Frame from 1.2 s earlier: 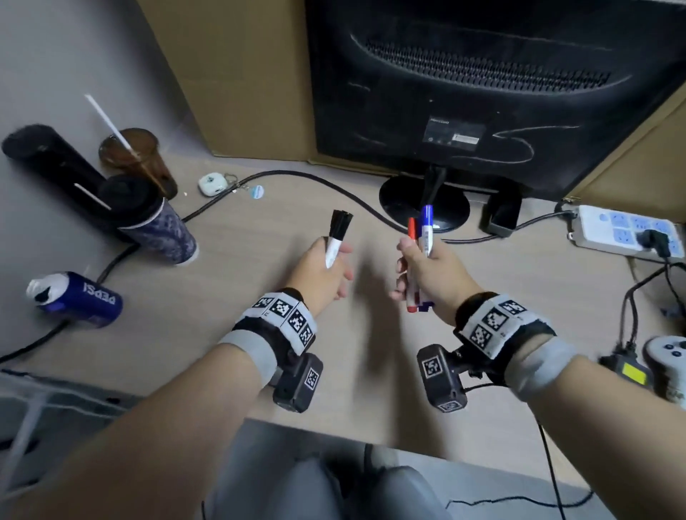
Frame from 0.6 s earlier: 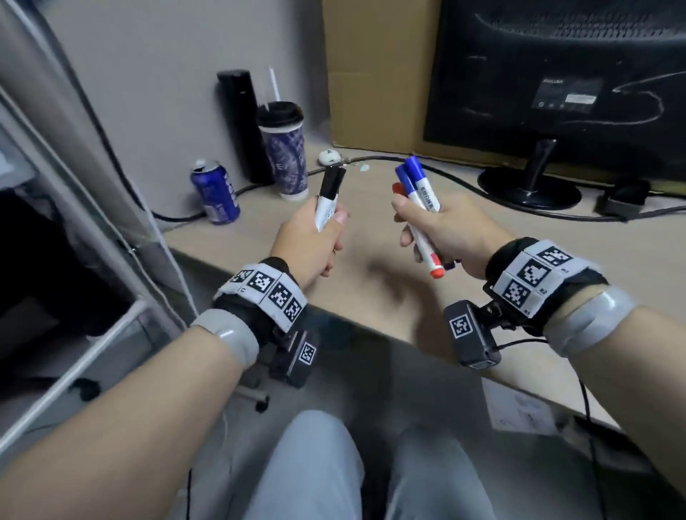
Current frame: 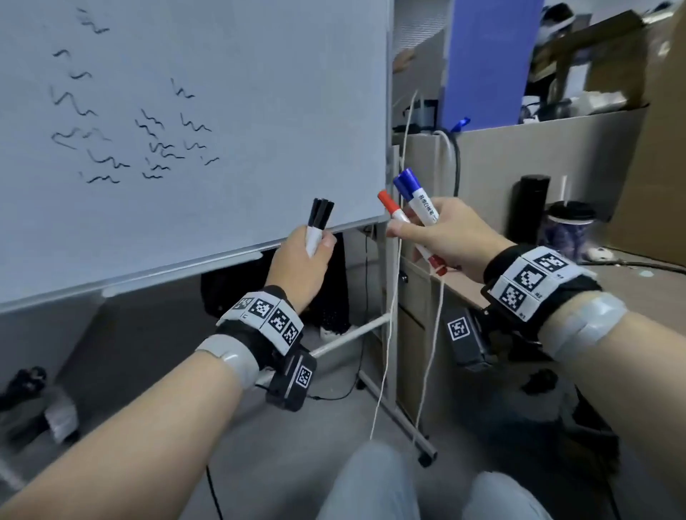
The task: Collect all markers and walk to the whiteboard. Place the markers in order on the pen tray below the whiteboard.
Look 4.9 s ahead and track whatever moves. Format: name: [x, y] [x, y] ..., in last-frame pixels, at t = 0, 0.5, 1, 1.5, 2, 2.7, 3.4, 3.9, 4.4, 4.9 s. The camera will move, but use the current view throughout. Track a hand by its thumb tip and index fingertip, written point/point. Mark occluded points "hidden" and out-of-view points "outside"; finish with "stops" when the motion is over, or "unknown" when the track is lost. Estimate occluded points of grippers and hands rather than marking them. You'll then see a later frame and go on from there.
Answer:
red-capped marker: [407, 226] [128, 232] [76, 267] [79, 278] [55, 276] [55, 276] [55, 276] [55, 276] hidden hidden
blue-capped marker: [407, 195] [213, 200] [146, 256] [143, 267] [136, 262] [144, 285] [156, 288] stops
blue-capped marker: [421, 201] [231, 209] [160, 248] [154, 257] [156, 248] [158, 270] [156, 241] [149, 272] [148, 280] [150, 280]
black-capped marker: [319, 226] [86, 264] [55, 298] [70, 305] stops
black-capped marker: [316, 226] [84, 265] [53, 300] [70, 307] [77, 305] [75, 307] [69, 311] [70, 311] [72, 310] [64, 309]
black-capped marker: [312, 226] [78, 266] [47, 301] [66, 308] [73, 306] [71, 308] [65, 312] [68, 312] [70, 311] [54, 312]
left hand: [332, 235]/[328, 247] [102, 266]/[109, 278] [75, 298]/[84, 301] [91, 302]/[98, 300] [96, 305]/[107, 299] [93, 303]/[105, 305] [89, 307]/[98, 304] [89, 305]/[99, 305] [91, 305]/[103, 308] [85, 299]/[104, 299]
right hand: [391, 225]/[403, 231] [187, 238]/[199, 234] [132, 271]/[145, 266] [134, 279]/[143, 274] [115, 263]/[140, 267] [124, 280]/[135, 280] [119, 243]/[137, 254] [138, 270]/[133, 266] [138, 269]/[131, 267] [112, 259]/[111, 260]

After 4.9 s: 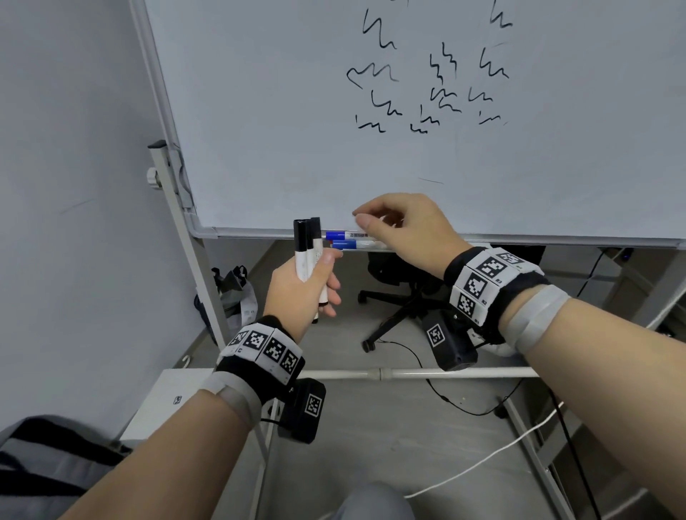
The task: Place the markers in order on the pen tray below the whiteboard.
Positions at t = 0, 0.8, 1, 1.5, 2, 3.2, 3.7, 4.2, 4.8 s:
black-capped marker: [318, 257] [453, 235] [462, 243] [462, 253] [448, 227] hidden [454, 246] stops
black-capped marker: [309, 255] [413, 260] [429, 261] [435, 262] [400, 268] [444, 253] [464, 220] [439, 242] [446, 241]
black-capped marker: [301, 255] [409, 260] [425, 260] [427, 261] [398, 267] [426, 279] [408, 271] [411, 283] [434, 267]
left hand: [328, 252]/[339, 254] [439, 259]/[445, 263] [454, 266]/[461, 272] [459, 269]/[461, 289] [417, 270]/[425, 284] [456, 272]/[470, 286] [433, 267]/[431, 284] [411, 259]/[415, 285] [435, 258]/[445, 261]
right hand: [361, 217]/[357, 217] [453, 233]/[449, 221] [454, 229]/[450, 215] [455, 256]/[446, 244] [451, 232]/[455, 230] [458, 238]/[451, 242] [468, 225]/[465, 215] [447, 234]/[438, 230] [446, 248]/[442, 241]

